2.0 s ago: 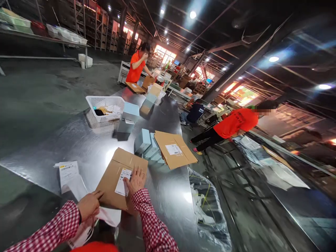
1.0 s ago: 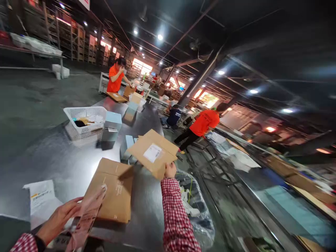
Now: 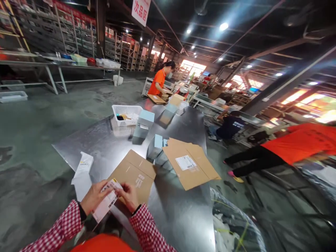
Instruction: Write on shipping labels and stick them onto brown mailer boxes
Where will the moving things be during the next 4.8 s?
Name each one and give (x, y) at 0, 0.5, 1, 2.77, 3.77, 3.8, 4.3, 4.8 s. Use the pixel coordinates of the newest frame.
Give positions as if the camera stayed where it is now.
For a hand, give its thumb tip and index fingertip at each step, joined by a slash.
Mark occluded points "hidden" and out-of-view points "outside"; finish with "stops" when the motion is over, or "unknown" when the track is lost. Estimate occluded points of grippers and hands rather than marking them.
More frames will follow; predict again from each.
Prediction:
strip of shipping labels on backing paper: (107, 202) (103, 209) (97, 215) (104, 176) (94, 184) (97, 184) (101, 189) (87, 216)
white shipping label: (107, 200) (136, 176) (183, 156) stops
white shipping label: hidden hidden hidden hidden (103, 176) (105, 176) (106, 182) (110, 197)
left hand: (113, 187)/(111, 191) (99, 200)/(96, 207) (102, 200)/(101, 205) (102, 163)/(103, 170) unknown
right hand: (115, 189)/(116, 190) (142, 174)/(145, 172) (133, 180)/(141, 169) unknown

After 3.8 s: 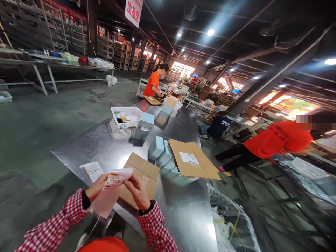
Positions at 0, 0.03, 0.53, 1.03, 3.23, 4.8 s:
strip of shipping labels on backing paper: (109, 192) (111, 190) (114, 195) (100, 224) hidden hidden
white shipping label: (113, 182) (115, 181) (116, 188) (120, 203) (193, 159) (193, 159)
long white label strip: (93, 172) (93, 172) (93, 172) (93, 172) (80, 198) hidden
right hand: (124, 183)/(121, 180) (125, 182)/(122, 179) (121, 194)/(123, 184) (138, 184)/(134, 187) (144, 185)/(146, 178) outside

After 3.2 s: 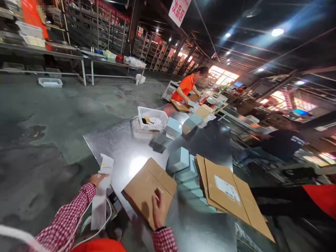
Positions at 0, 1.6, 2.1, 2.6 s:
long white label strip: (102, 189) hidden outside hidden
left hand: (105, 174)/(103, 176) outside outside unknown

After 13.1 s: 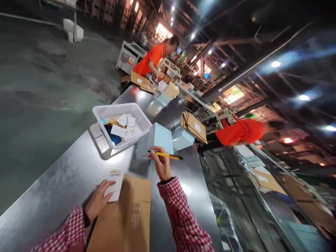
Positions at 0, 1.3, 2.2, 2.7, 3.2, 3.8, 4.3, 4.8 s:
white shipping label with yellow mark: (114, 185) (125, 183) (125, 183) (125, 183) (125, 183) (125, 183) (125, 183) (122, 185)
yellow pen: (165, 155) (134, 207) (132, 205) (132, 205) (133, 206) (134, 206) (134, 204) (140, 201)
left hand: (110, 192)/(114, 185) (116, 195)/(126, 181) (116, 194)/(126, 181) (117, 195)/(126, 181) (117, 195)/(126, 181) (117, 196)/(126, 181) (118, 196)/(126, 181) (118, 191)/(122, 179)
right hand: (151, 151)/(150, 151) (125, 196)/(123, 200) (124, 194)/(122, 198) (124, 195)/(122, 199) (125, 194)/(123, 199) (125, 195)/(123, 199) (125, 195)/(124, 198) (131, 184)/(130, 183)

